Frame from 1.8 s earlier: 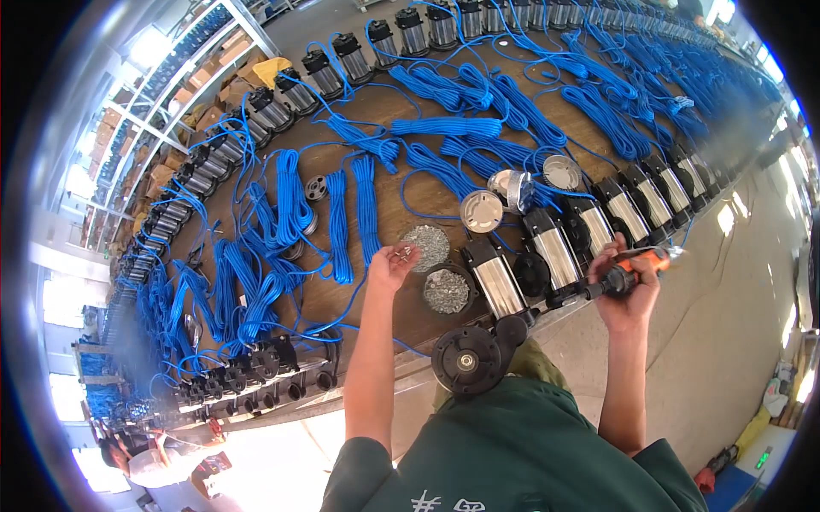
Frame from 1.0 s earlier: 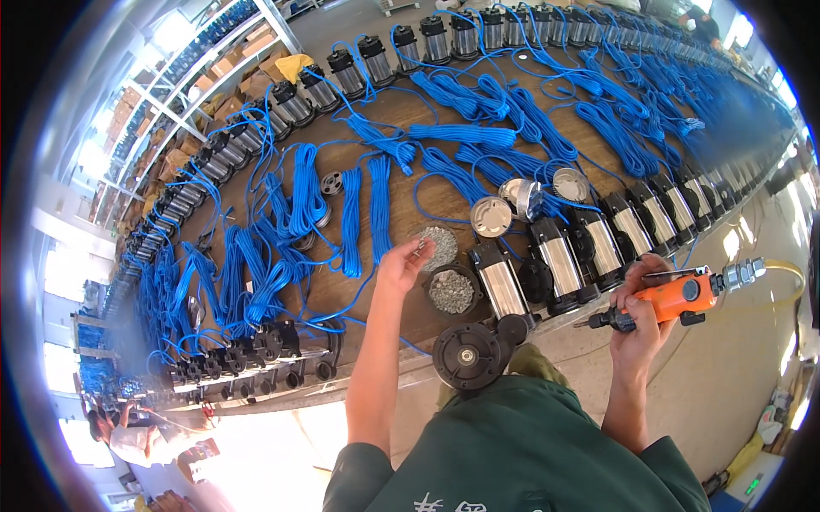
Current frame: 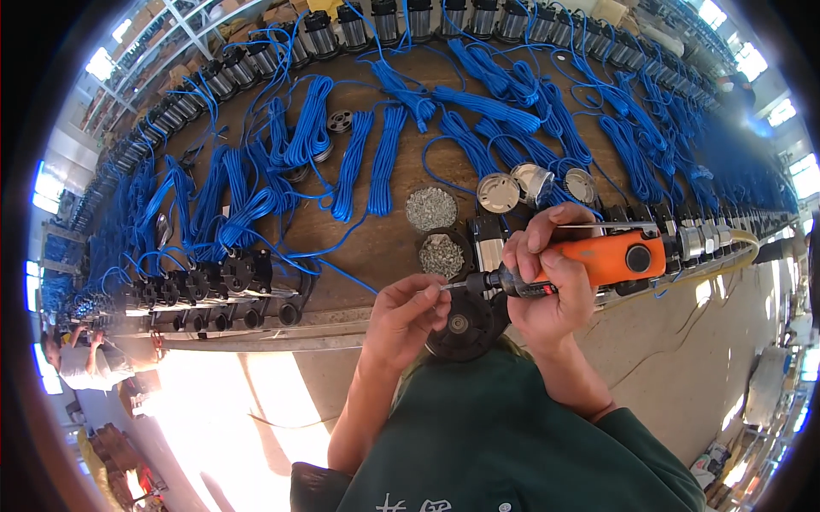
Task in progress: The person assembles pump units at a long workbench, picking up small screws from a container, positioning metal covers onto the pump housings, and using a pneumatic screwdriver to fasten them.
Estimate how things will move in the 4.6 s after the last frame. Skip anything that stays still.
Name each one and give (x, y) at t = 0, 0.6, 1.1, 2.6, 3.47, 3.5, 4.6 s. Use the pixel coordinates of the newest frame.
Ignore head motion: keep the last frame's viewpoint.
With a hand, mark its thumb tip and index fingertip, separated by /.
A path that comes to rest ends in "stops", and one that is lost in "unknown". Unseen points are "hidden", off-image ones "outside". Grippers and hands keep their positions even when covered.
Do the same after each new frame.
orange pneumatic screwdriver: (600, 259) (599, 272) (550, 271) (511, 272) (522, 295) (525, 298) (606, 266)
left hand: (431, 286)/(441, 282) (441, 284)/(449, 287) (462, 274)/(464, 277) (466, 356)/(428, 300) (458, 352)/(428, 306) (445, 346)/(421, 308) (451, 293)/(457, 295)
right hand: (553, 258)/(561, 213) (558, 268)/(566, 228) (501, 271)/(509, 245) (463, 281)/(463, 254) (474, 295)/(472, 263) (474, 294)/(472, 264) (565, 270)/(568, 242)

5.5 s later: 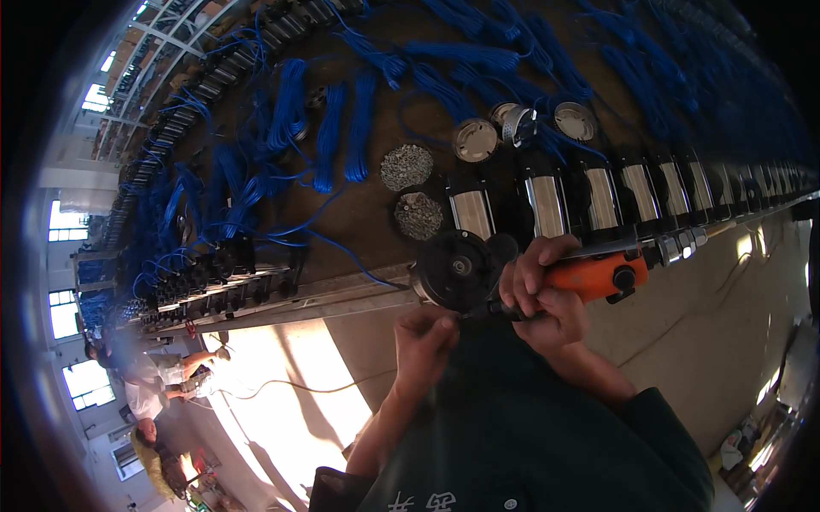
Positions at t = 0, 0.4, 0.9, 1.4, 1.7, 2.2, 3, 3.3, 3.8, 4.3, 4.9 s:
orange pneumatic screwdriver: (593, 276) (602, 282) (570, 271) (543, 292) (547, 281) (571, 224) (557, 206) (546, 203) (536, 203) (543, 184) (530, 181)
left hand: (450, 320)/(452, 320) (464, 330)/(458, 324) (471, 303)/(464, 291) (465, 307)/(457, 294) (390, 291)/(385, 277) (376, 266)/(385, 252) (399, 241)/(404, 238) (401, 240)/(407, 238) (405, 233)/(412, 231) (408, 232)/(413, 234) (410, 227)/(416, 231)
right hand: (546, 296)/(545, 256) (570, 295)/(566, 259) (522, 280)/(529, 248) (489, 297)/(488, 276) (491, 293)/(496, 272) (523, 226)/(529, 194) (509, 209)/(513, 181) (497, 212)/(498, 182) (493, 209)/(496, 188) (498, 197)/(496, 170) (484, 202)/(481, 169)

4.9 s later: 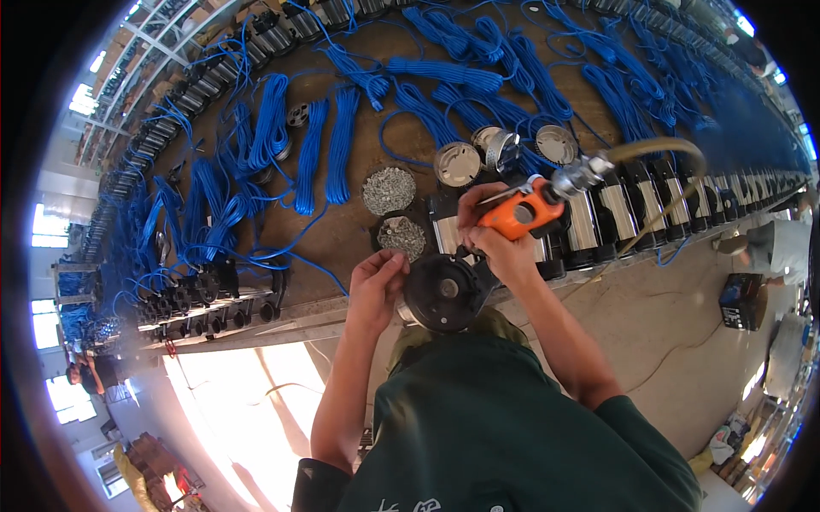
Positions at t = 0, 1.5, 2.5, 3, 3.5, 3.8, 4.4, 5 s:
orange pneumatic screwdriver: (519, 211) (494, 214) (563, 239) (617, 288) (568, 287) (544, 288) (558, 267) (530, 257)
handful of small screws: hidden hidden (415, 262) hidden hidden hidden (416, 297) (415, 283)
left hand: (397, 254)/(403, 258) (386, 257)/(390, 245) (402, 257)/(413, 256) (453, 290)/(460, 290) (445, 318)/(445, 296) (376, 273)/(383, 262) (400, 292)/(405, 294) (401, 273)/(421, 285)
right hand: (474, 232)/(471, 200) (441, 229)/(443, 207) (512, 241)/(515, 199) (575, 291)/(584, 253) (520, 294)/(529, 266) (496, 297)/(505, 274) (506, 279)/(505, 234) (476, 267)/(474, 234)

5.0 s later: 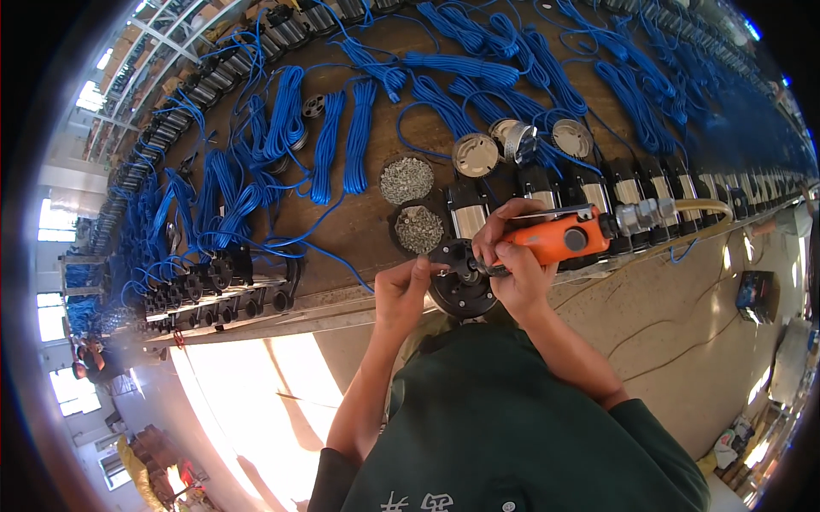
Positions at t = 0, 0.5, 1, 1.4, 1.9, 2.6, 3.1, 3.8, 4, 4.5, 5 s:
orange pneumatic screwdriver: (555, 239) (511, 247) (559, 232) (568, 259) (620, 259) (600, 239) (598, 240) (593, 242) (586, 239) (568, 240) (593, 263)
left hand: (423, 258)/(441, 271) (416, 259)/(433, 265) (385, 279)/(383, 255) (410, 269)/(411, 236) (420, 247)/(427, 227) (445, 256)/(457, 235) (470, 262)/(493, 260) (478, 261)/(493, 258) (475, 253)/(490, 251) (478, 231)/(481, 220) (485, 167)/(474, 123)
right hand: (502, 249)/(500, 216) (461, 261)/(459, 235) (506, 246)/(501, 203) (510, 273)/(513, 225) (562, 262)/(576, 222) (564, 240)/(570, 215) (566, 239)/(571, 216) (555, 243)/(558, 217) (545, 244)/(548, 218) (523, 244)/(527, 230) (550, 260)/(561, 232)

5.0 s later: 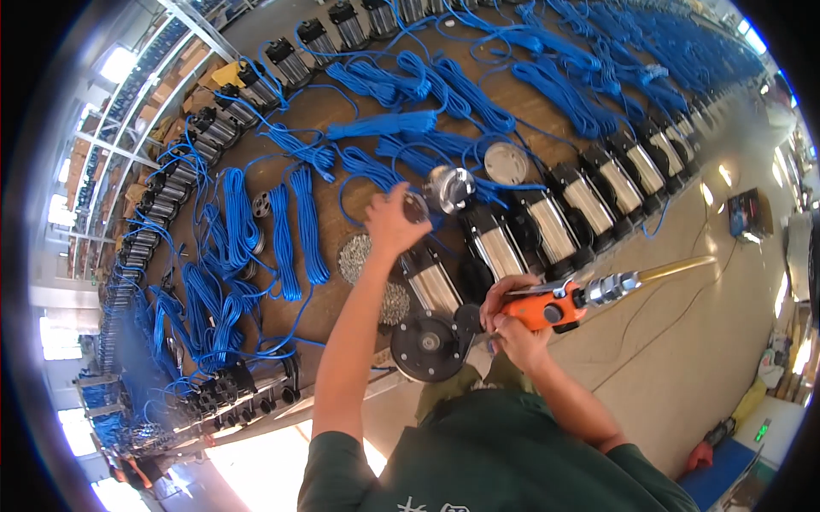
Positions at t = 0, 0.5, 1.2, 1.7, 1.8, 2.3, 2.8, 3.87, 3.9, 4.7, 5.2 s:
orange pneumatic screwdriver: (542, 308) (555, 301) (536, 296) (541, 298) (543, 300) (579, 299) (588, 292) (582, 281) (580, 280) (563, 301) (576, 291)
round slotted metal cover: (411, 209) (435, 341) stops
handful of small screws: hidden hidden hidden hidden hidden hidden (362, 309) (375, 306) (375, 306) (397, 342) (412, 341)
left hand: (426, 227)/(403, 187) (448, 368)/(430, 349) (454, 362)/(430, 318) (383, 303)/(368, 285) (362, 272)/(359, 262) (394, 314)/(402, 301) (357, 300)/(366, 293) (383, 308)/(376, 307) (382, 309)/(376, 308) (391, 350)/(391, 336) (405, 352)/(405, 339)
right hand: (499, 318)/(501, 291) (515, 313)/(517, 285) (495, 305)/(497, 284) (499, 309)/(504, 281) (500, 311)/(505, 283) (543, 308)/(546, 281) (555, 300)/(556, 270) (540, 294)/(542, 260) (537, 294)/(539, 260) (512, 320)/(509, 270) (531, 314)/(526, 266)

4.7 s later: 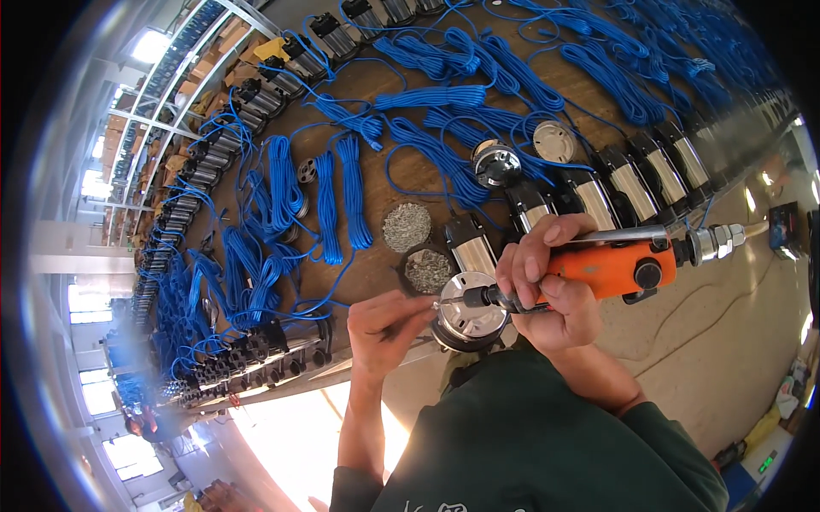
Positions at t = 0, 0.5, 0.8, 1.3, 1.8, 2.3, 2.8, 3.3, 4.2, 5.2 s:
orange pneumatic screwdriver: (605, 269) (618, 261) (632, 265) (645, 263) (612, 274) (603, 276) (591, 275) (570, 286) (566, 280) (568, 259)
handful of small screws: (436, 305) (450, 306) (459, 304) (475, 308) hidden hidden hidden hidden hidden hidden
left hand: (428, 313)/(430, 298) (443, 316)/(444, 302) (451, 312)/(455, 302) (466, 315)/(469, 305) (489, 318)/(498, 307) (479, 342)/(453, 276) (476, 344)/(449, 281) (482, 344)/(445, 284) (479, 345)/(447, 284) (386, 320)/(392, 314)
right hand: (553, 284)/(554, 232) (573, 281)/(571, 231) (591, 280)/(590, 232) (605, 284)/(603, 237) (566, 286)/(573, 252) (557, 289)/(564, 257) (542, 289)/(545, 257) (517, 295)/(520, 266) (516, 290)/(518, 258) (511, 279)/(517, 238)

